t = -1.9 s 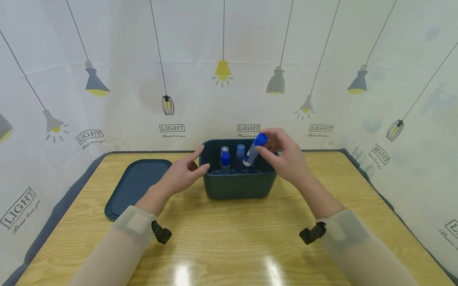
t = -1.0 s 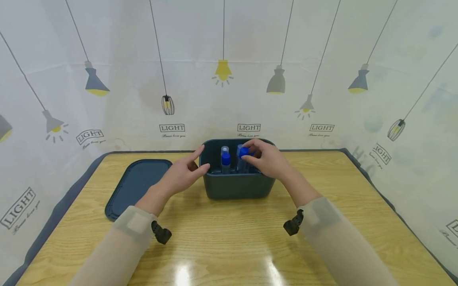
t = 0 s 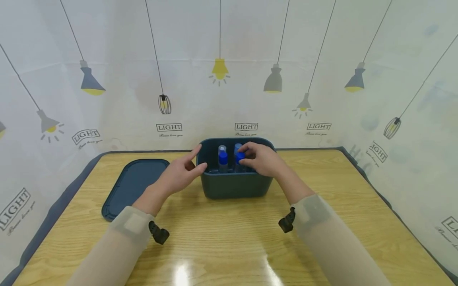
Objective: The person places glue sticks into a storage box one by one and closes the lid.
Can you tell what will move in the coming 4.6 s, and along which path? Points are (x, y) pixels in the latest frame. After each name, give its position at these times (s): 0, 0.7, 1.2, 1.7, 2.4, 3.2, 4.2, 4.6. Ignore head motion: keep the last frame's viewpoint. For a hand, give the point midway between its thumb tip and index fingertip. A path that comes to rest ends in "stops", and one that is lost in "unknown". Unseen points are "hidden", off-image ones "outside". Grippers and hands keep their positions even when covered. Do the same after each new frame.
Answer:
left hand: (206, 154) (206, 154) (206, 154) (206, 154) (206, 154) (206, 153) (145, 178) (116, 190)
right hand: (239, 157) (239, 155) (240, 151) (256, 142) (271, 150) stops

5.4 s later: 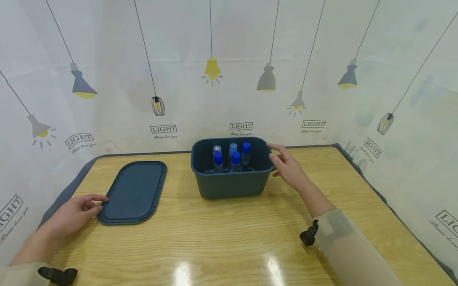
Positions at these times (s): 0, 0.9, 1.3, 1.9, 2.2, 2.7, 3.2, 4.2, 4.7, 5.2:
dark blue storage box lid: (135, 191) (134, 189) (139, 185) (149, 158) (162, 147) (186, 129) (211, 122) (232, 134) (232, 144) (232, 152)
left hand: (112, 199) (112, 192) (118, 188) (131, 162) (143, 147) (166, 130) (189, 121) (208, 136) (209, 156) (210, 169)
right hand: (267, 149) (268, 148) (268, 149) (268, 149) (268, 148) (267, 148) (267, 148) (263, 133) (264, 153) (264, 164)

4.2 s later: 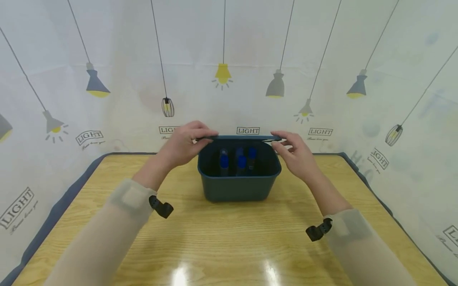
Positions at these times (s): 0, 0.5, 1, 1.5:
dark blue storage box lid: (240, 138) (239, 149) (239, 156) (239, 158)
left hand: (216, 139) (216, 159) (216, 172) (216, 176)
right hand: (271, 138) (271, 158) (270, 169) (270, 172)

